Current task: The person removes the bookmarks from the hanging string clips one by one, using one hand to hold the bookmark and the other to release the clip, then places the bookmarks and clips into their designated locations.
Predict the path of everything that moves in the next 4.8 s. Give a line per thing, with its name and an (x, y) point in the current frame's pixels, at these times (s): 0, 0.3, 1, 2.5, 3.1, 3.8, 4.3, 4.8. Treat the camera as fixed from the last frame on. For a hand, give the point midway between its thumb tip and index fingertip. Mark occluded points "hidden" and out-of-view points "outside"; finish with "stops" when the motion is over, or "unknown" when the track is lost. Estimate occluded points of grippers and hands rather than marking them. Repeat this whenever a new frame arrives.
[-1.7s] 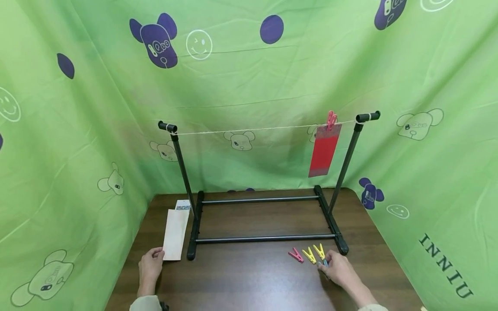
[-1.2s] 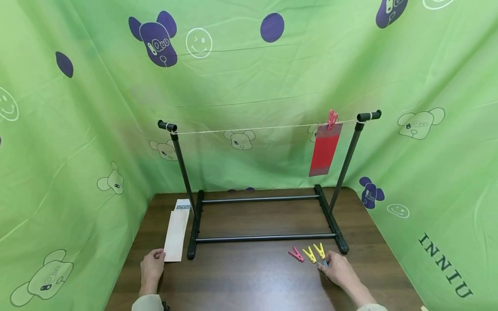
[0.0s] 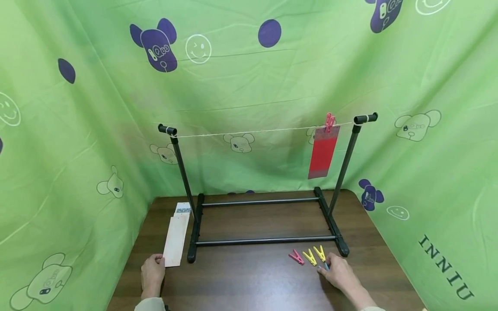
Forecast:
left hand: (175, 257) (175, 258) (184, 248) (213, 225) (221, 219) (234, 214) (243, 208) (252, 203)
right hand: (336, 267) (337, 265) (338, 252) (334, 228) (331, 221) (329, 213) (328, 205) (328, 200)

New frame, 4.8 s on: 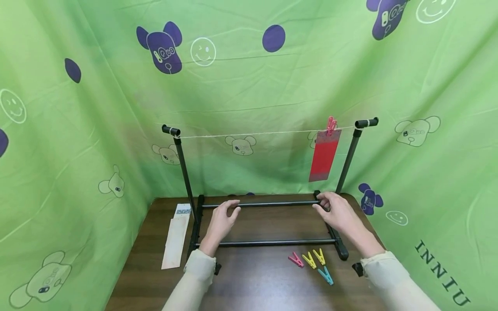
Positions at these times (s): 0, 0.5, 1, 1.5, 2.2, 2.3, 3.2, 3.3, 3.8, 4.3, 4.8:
left hand: (253, 205) (262, 201) (272, 195) (279, 192) (289, 190) (290, 189) (304, 186) (306, 185) (313, 183) (316, 182) (321, 181)
right hand: (329, 203) (329, 197) (330, 191) (331, 183) (334, 175) (334, 174) (335, 168) (336, 168) (338, 166) (340, 164) (341, 161)

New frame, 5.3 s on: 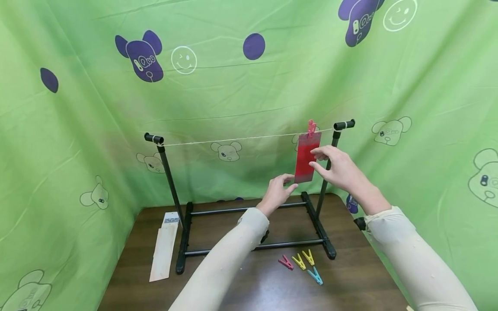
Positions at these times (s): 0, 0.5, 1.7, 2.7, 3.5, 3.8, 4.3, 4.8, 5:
right hand: (325, 160) (324, 161) (321, 160) (329, 141) (330, 127) (325, 125) stops

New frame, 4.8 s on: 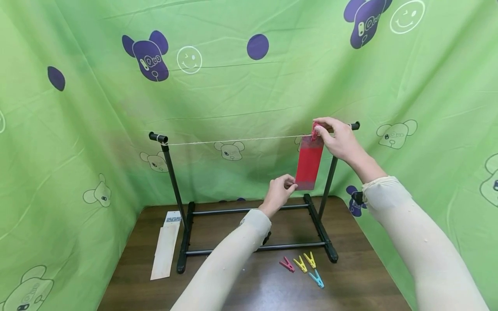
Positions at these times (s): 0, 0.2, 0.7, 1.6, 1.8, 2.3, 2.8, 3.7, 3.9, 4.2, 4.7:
red bookmark: (310, 163) (309, 162) (308, 162) (299, 164) (295, 165) (282, 168) (271, 173) (253, 185) (251, 188) (248, 191) (238, 194)
pink clothespin: (315, 130) (315, 131) (314, 131) (314, 129) (313, 129) (311, 130) (307, 137) (297, 161) (297, 165) (296, 173) (293, 185)
left hand: (310, 184) (310, 183) (308, 182) (299, 184) (295, 185) (284, 188) (275, 194) (256, 205) (253, 208) (250, 211) (242, 216)
right hand: (328, 124) (328, 125) (326, 127) (329, 123) (328, 124) (326, 127) (323, 136) (308, 159) (308, 163) (307, 171) (304, 183)

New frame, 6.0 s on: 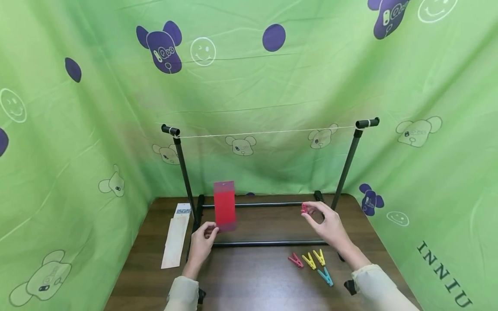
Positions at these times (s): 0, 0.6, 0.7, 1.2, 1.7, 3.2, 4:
red bookmark: (225, 206) (215, 214) (213, 215) (203, 217) (195, 221) (174, 237) (176, 243)
pink clothespin: (304, 210) (305, 224) (305, 226) (307, 234) (309, 244) (309, 265) (308, 269)
left hand: (232, 228) (221, 235) (220, 237) (210, 239) (201, 242) (176, 256) (177, 259)
right hand: (316, 210) (317, 224) (317, 227) (317, 235) (319, 245) (319, 269) (319, 271)

